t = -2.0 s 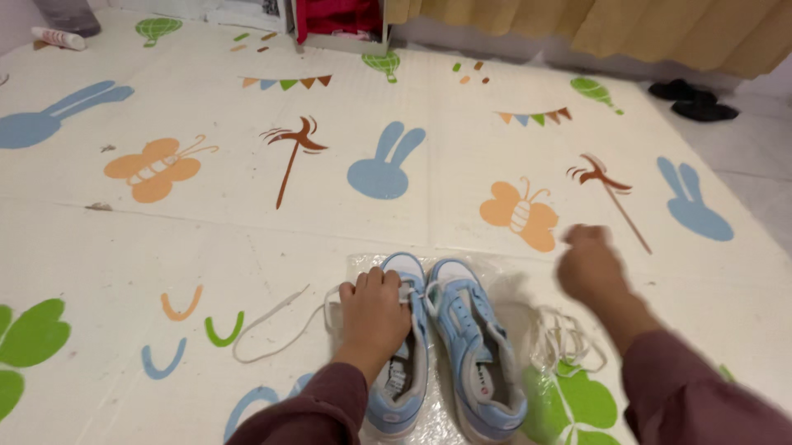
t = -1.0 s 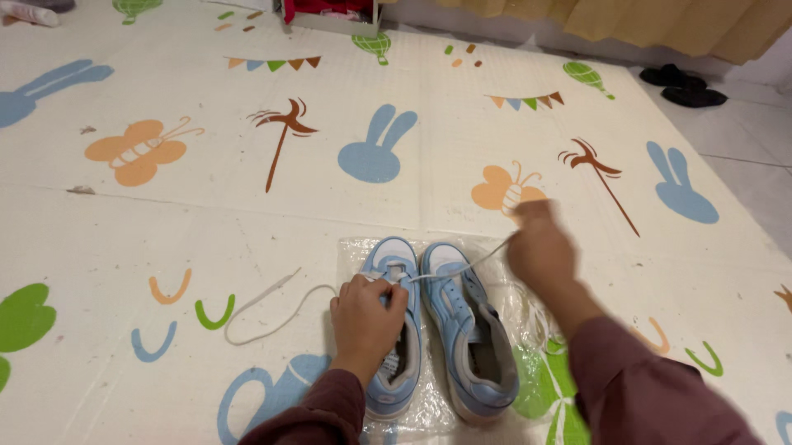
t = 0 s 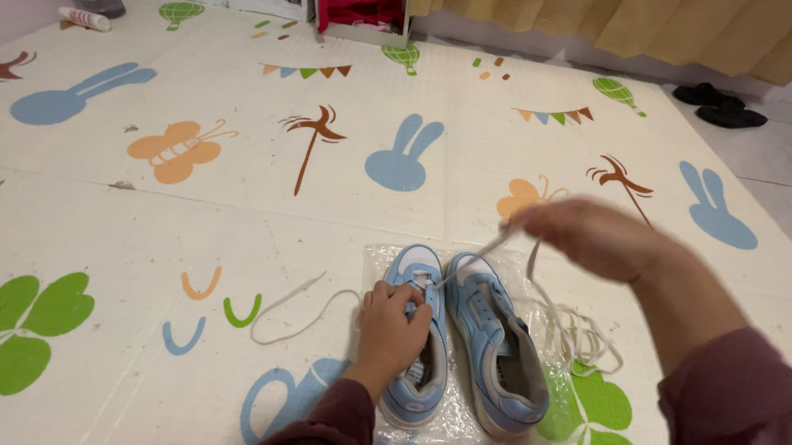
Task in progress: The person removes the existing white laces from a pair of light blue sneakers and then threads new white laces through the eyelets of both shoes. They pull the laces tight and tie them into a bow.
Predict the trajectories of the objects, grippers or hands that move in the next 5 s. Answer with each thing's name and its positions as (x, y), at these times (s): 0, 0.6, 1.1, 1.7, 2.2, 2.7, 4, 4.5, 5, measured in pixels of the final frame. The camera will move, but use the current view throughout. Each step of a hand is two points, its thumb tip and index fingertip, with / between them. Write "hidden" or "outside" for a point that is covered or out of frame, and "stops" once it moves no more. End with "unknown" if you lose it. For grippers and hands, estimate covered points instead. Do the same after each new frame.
white shoelace: (441, 282) (451, 288) (391, 286) (421, 279) (390, 287) (415, 280) (391, 287) (411, 283) (404, 284)
left hand: (427, 310)/(421, 302) (417, 344)/(417, 310) (406, 297)/(417, 293) (397, 288)/(413, 283) (416, 310)/(426, 301) (421, 307)/(418, 294) (413, 308)/(418, 298) (417, 305)/(418, 301) (416, 299)/(402, 294)
right hand: (530, 221)/(509, 228) (660, 38)/(629, 41) (415, 274)/(403, 277) (450, 269)/(446, 290) (406, 273)/(407, 273) (447, 290)/(455, 299) (416, 288)/(416, 286) (490, 12)/(490, 27) unknown

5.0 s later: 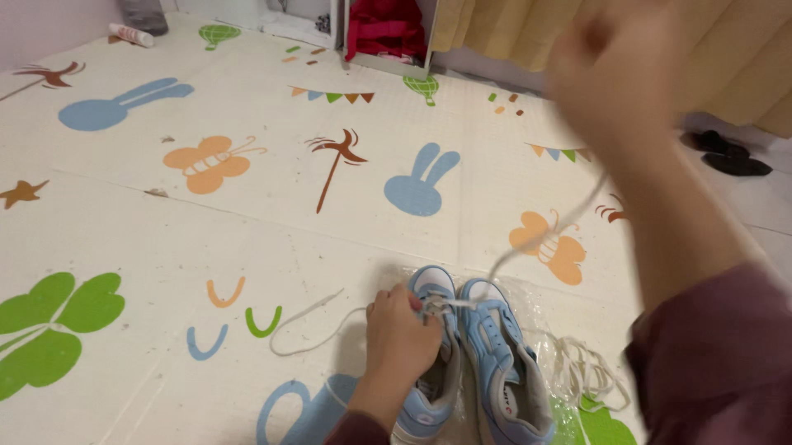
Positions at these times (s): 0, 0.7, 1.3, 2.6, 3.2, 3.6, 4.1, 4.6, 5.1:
white shoelace: (423, 305) (412, 305) (421, 302) (351, 314) (413, 313) (409, 318) (437, 293) (453, 291) (440, 325)
left hand: (433, 321)/(419, 316) (404, 312)/(408, 307) (415, 301)/(414, 312) (275, 302)/(273, 295) (398, 314)/(397, 317) (389, 319)/(384, 310) (437, 157)/(424, 178) outside (432, 306)/(430, 316)

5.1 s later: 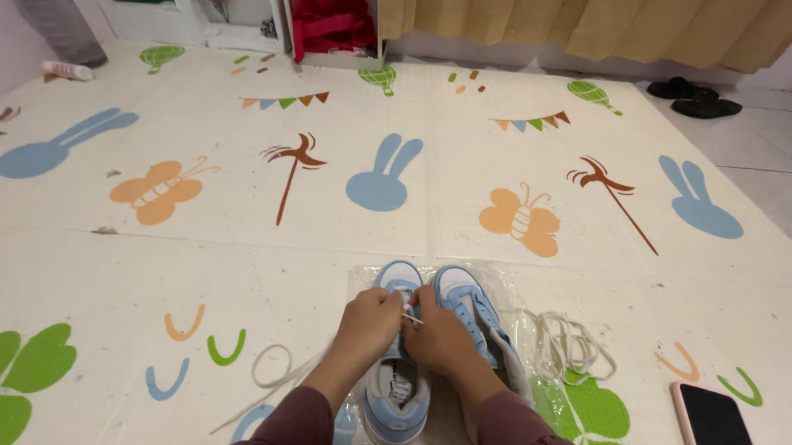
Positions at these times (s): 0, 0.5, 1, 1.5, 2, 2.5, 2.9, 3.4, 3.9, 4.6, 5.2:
white shoelace: (410, 316) (403, 309) (406, 305) (399, 307) (403, 304) (404, 307) (403, 305) (397, 313) (402, 314) (392, 310) (408, 304)
left hand: (398, 299)/(398, 310) (389, 333)/(394, 328) (388, 322)/(390, 316) (384, 313)/(386, 311) (386, 318)/(392, 315) (396, 311)/(394, 311) (396, 310)/(387, 301) (396, 312)/(383, 301) (402, 316)/(394, 309) (382, 317)/(380, 314) (390, 327)/(396, 319)
right hand: (404, 322)/(416, 301) (407, 325)/(417, 303) (398, 322)/(402, 314) (405, 314)/(403, 315) (406, 310)/(405, 311) (414, 309)/(409, 308) (411, 314)/(411, 311) (409, 323)/(413, 316) (406, 323)/(411, 325) (395, 317)/(413, 322) (409, 311)/(404, 318)

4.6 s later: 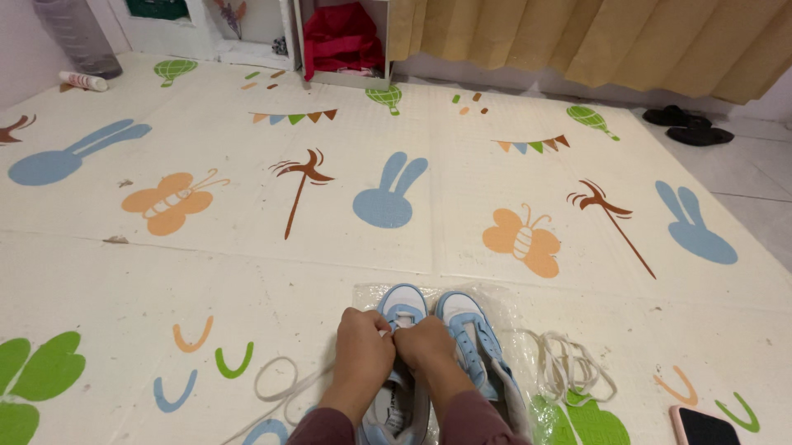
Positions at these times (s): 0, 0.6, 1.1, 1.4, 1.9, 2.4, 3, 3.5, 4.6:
white shoelace: (396, 329) (411, 323) (405, 333) (413, 336) (409, 335) (416, 280) (438, 275) (520, 250) (424, 321)
light blue sneaker: (398, 373) (401, 372) (402, 368) (409, 367) (407, 364) (397, 365) (436, 394) stops
left hand: (386, 335)/(384, 332) (394, 347)/(400, 338) (402, 336)/(400, 335) (408, 334)/(408, 339) (406, 337)/(409, 339) (418, 293)/(412, 278) (511, 77)/(521, 92) outside (434, 341)/(435, 359)
right hand: (398, 336)/(416, 341) (412, 330)/(407, 337) (413, 336)/(410, 332) (423, 346)/(419, 335) (421, 342)/(420, 339) (438, 255)/(435, 264) (526, 61)/(496, 56) outside (429, 321)/(440, 329)

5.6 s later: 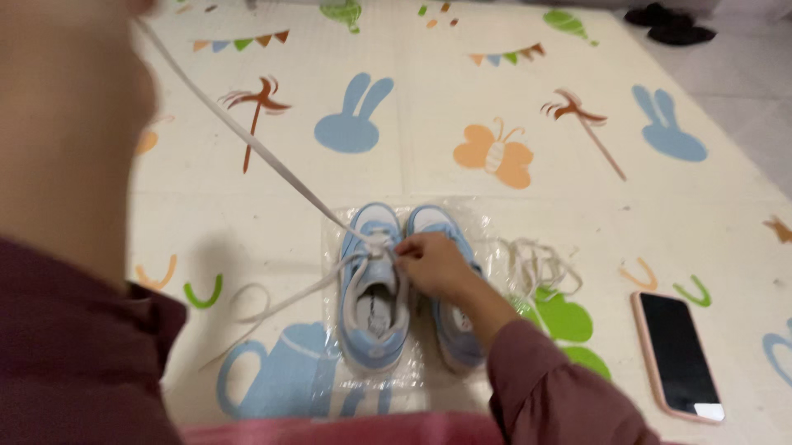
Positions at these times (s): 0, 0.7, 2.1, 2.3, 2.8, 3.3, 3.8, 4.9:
white shoelace: (359, 237) (339, 237) (395, 241) (393, 248) (387, 243) (391, 246) (394, 248) (387, 243)
left hand: (231, 9)/outside (227, 22)/(236, 29) (387, 241)/(381, 238) (391, 249)/(384, 247) (377, 252)/(375, 255) (377, 243)/(374, 247) (380, 248)/(381, 252) (372, 249)/(363, 230)
right hand: (397, 261)/(397, 253) (395, 260)/(392, 252) (401, 255)/(393, 248) (399, 256)/(393, 248) (403, 256)/(396, 247) (404, 256)/(397, 247) (403, 256)/(396, 248) (412, 234)/(410, 211)

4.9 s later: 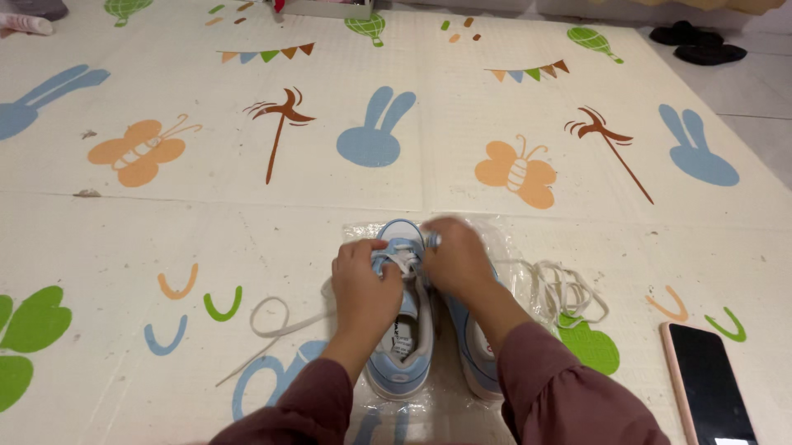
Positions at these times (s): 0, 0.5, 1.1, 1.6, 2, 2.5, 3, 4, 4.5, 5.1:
white shoelace: (407, 261) (415, 265) (400, 265) (406, 266) (407, 268) (406, 258) (416, 247) (473, 109) outside (501, 11)
left hand: (393, 267)/(384, 247) (396, 292)/(371, 252) (392, 283)/(364, 252) (389, 288)/(376, 264) (387, 290)/(379, 264) (394, 203)/(368, 207) outside/(423, 33) outside outside outside
right hand: (433, 253)/(431, 230) (496, 237)/(506, 238) (417, 263)/(429, 261) (450, 261)/(447, 251) (453, 263)/(467, 260) (449, 123)/(446, 157) outside unknown

